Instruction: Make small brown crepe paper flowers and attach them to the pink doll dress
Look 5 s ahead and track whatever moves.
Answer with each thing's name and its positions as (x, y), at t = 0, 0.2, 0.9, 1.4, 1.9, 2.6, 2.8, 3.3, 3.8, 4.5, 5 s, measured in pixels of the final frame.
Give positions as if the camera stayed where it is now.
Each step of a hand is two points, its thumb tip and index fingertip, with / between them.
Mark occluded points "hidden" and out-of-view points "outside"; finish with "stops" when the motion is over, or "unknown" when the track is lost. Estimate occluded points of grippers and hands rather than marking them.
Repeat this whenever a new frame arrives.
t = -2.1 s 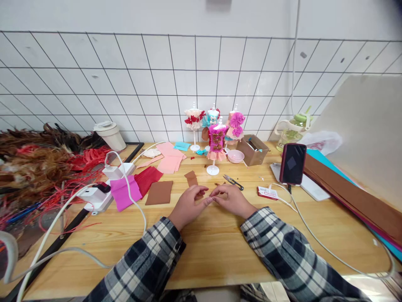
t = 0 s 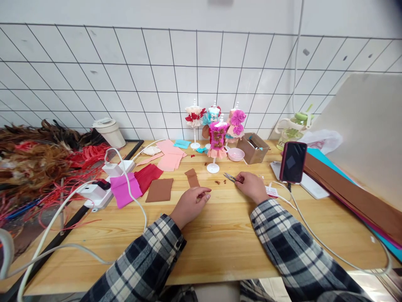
brown crepe paper strip: (193, 178) (193, 178) (201, 183) (203, 184) (204, 184) (206, 186) stops
left hand: (209, 196)/(211, 192) (206, 194)/(207, 191) (202, 202)/(203, 197) (204, 202)/(205, 202) (204, 200)/(203, 201) (205, 200)/(205, 203) (205, 199)/(205, 203) (205, 200)/(205, 203) (203, 200)/(201, 203) (205, 200)/(203, 202) (204, 199)/(204, 198)
right hand: (238, 183)/(238, 181) (237, 182)/(237, 176) (205, 204)/(205, 205) (207, 201)/(207, 202) (208, 201)/(209, 202) stops

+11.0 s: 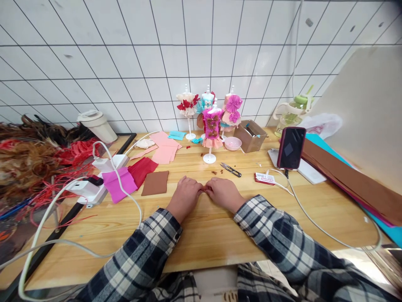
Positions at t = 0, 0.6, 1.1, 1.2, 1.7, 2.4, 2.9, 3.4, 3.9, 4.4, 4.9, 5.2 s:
brown crepe paper strip: (204, 188) (205, 190) (204, 188) (203, 189) (203, 188) (202, 189) (203, 189) (203, 190) (203, 189) (202, 185) (202, 180) (202, 180)
right hand: (207, 189)/(209, 192) (208, 190)/(209, 191) (207, 189)/(207, 191) (207, 188)/(208, 191) (206, 188)/(207, 190) (204, 190)/(206, 192) (234, 173)/(232, 171) (235, 173)/(233, 171) (236, 174)/(230, 170) (232, 169)/(229, 165) (202, 184)/(211, 181) (202, 184)/(209, 181)

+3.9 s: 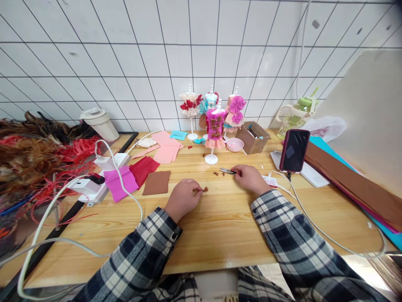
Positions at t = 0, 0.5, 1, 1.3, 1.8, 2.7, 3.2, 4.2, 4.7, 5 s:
brown crepe paper strip: (205, 190) (203, 186) (204, 181) (204, 181) (205, 181) (206, 182) (205, 184) (205, 180) (210, 196) (206, 191)
left hand: (200, 192)/(202, 193) (200, 188)/(201, 189) (201, 185)/(202, 187) (201, 186)/(203, 187) (203, 186)/(205, 187) (204, 187)/(205, 187) (202, 186)/(203, 187) (202, 182)/(202, 182) (208, 197)/(210, 200) (203, 193)/(202, 195)
right hand: (238, 176)/(231, 172) (234, 170)/(231, 166) (204, 185)/(213, 182) (203, 185)/(211, 182) (206, 185)/(212, 182) (206, 186)/(207, 182) (205, 186)/(207, 181) (211, 185)/(208, 185) (209, 190)/(209, 191) (209, 190)/(210, 192)

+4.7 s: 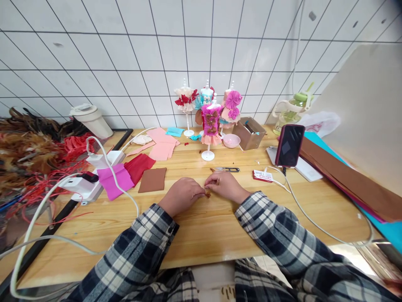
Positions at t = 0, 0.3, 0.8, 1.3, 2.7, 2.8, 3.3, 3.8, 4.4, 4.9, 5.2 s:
brown crepe paper strip: (207, 192) (202, 188) (199, 174) (206, 181) (200, 175) (202, 176) (205, 195) (202, 187) (203, 178) (205, 183) (202, 187)
left hand: (205, 193)/(206, 196) (200, 189)/(198, 192) (198, 178)/(198, 178) (200, 182)/(202, 183) (200, 178)/(200, 179) (201, 180)/(200, 180) (204, 196)/(202, 197) (199, 189)/(199, 192) (200, 181)/(202, 183) (203, 183)/(201, 190) (202, 185)/(200, 191)
right hand: (205, 187)/(206, 187) (205, 187)/(206, 188) (201, 181)/(200, 183) (205, 186)/(207, 188) (205, 180)/(202, 180) (205, 180)/(204, 181) (206, 192)/(206, 194) (206, 188)/(208, 190) (205, 181)/(204, 165) (203, 190)/(202, 175) (204, 187)/(201, 185)

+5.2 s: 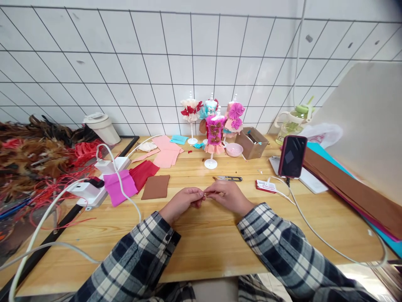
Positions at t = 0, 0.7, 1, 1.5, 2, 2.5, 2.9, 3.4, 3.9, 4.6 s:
brown crepe paper strip: (205, 195) (205, 196) (204, 197) (203, 188) (200, 183) (203, 185) (204, 185) (204, 186) (204, 186) (206, 181)
black thread snips: (231, 179) (231, 179) (231, 179) (227, 179) (208, 185) (208, 189) (207, 189) (207, 188) (208, 189) (220, 184)
left hand: (206, 194)/(203, 200) (205, 191)/(208, 198) (207, 197)/(207, 200) (203, 188)/(203, 191) (200, 183)/(201, 185) (202, 185)/(202, 187) (203, 186)/(203, 188) (204, 187)/(204, 190) (205, 187)/(205, 190) (205, 188)/(208, 182)
right hand: (207, 196)/(204, 194) (211, 197)/(206, 198) (211, 200)/(204, 199) (231, 182)/(231, 180) (211, 186)/(211, 189) (208, 190)/(208, 193) (207, 190)/(207, 193) (207, 189)/(208, 192) (206, 190)/(209, 194) (209, 187)/(207, 181)

